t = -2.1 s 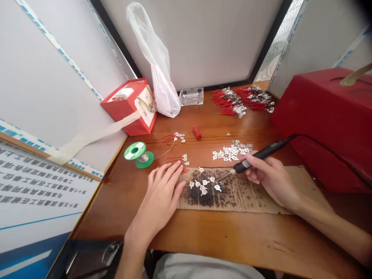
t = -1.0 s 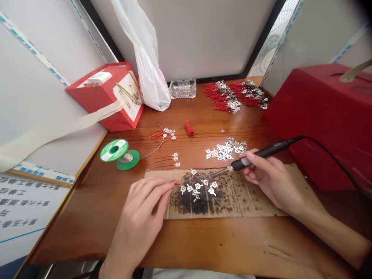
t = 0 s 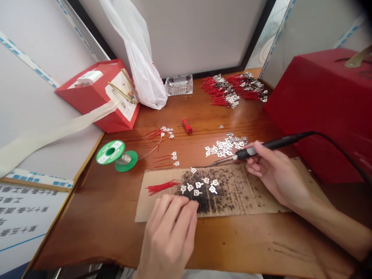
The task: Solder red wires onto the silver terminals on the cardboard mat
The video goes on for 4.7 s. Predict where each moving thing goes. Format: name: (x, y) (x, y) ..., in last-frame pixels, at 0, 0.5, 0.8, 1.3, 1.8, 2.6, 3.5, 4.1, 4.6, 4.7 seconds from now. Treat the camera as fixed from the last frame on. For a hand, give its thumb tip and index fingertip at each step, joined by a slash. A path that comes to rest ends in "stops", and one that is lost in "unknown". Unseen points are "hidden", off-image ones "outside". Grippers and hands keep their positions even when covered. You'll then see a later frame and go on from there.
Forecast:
silver terminal: (183, 188) (184, 189) hidden hidden hidden hidden hidden (192, 196) stops
left hand: (190, 206)/(198, 206) (180, 194)/(183, 193) (185, 184)/(194, 184) (188, 197)/(197, 199) (195, 189)/(195, 192) (195, 189)/(198, 189) (192, 190)/(199, 189) (185, 191)/(196, 190) (194, 203)/(200, 207) (192, 201)/(199, 207)
right hand: (252, 142)/(248, 152) (254, 143)/(249, 152) (254, 142)/(249, 152) (256, 141)/(249, 151) (255, 139)/(248, 149) (259, 139)/(251, 149) stops

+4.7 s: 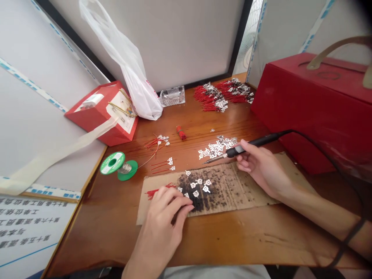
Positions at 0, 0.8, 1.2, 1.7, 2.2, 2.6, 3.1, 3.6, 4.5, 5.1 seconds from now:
silver terminal: (180, 189) (185, 188) (186, 188) (187, 188) (184, 177) (182, 173) hidden hidden hidden hidden
left hand: (188, 202)/(194, 207) (179, 186)/(182, 191) (173, 182)/(180, 185) (178, 187)/(181, 196) (160, 183)/(170, 187) (164, 178)/(168, 177) (179, 171)/(182, 172) (179, 189)/(189, 192) (184, 177)/(191, 180) (181, 181)/(188, 182)

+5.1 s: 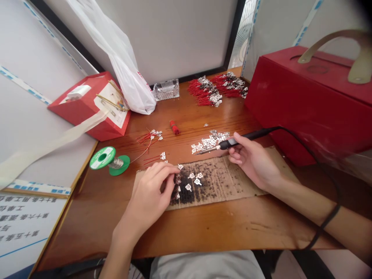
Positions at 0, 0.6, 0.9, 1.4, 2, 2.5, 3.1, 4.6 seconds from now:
silver terminal: (188, 187) (190, 189) (190, 192) (189, 198) stops
silver terminal: (192, 176) (192, 176) (192, 176) (192, 176) (192, 176) (192, 176) hidden (191, 186)
silver terminal: (198, 181) (198, 181) (198, 181) (198, 181) (198, 181) (198, 181) (199, 180) (191, 177)
left hand: (173, 175)/(180, 176) (187, 188)/(190, 191) (182, 197)/(189, 200) (189, 197)/(195, 199) (186, 196)/(191, 199) (181, 185)/(184, 191) (197, 180)/(197, 184) (188, 174)/(189, 176)

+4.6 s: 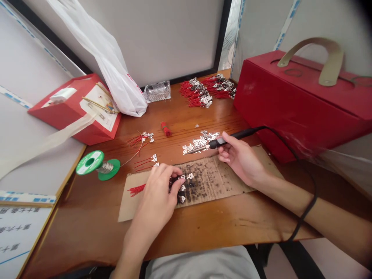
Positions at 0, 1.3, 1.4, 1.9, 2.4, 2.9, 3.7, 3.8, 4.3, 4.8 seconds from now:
silver terminal: (190, 176) (184, 173) (183, 174) (182, 177) stops
left hand: (180, 176)/(181, 178) (180, 172)/(182, 175) (179, 172)/(181, 175) (176, 175)/(179, 180) (177, 196)/(181, 199) (180, 194)/(181, 199) (175, 206)/(183, 197) (168, 204)/(175, 196) (170, 202)/(183, 196) (167, 202)/(183, 201)

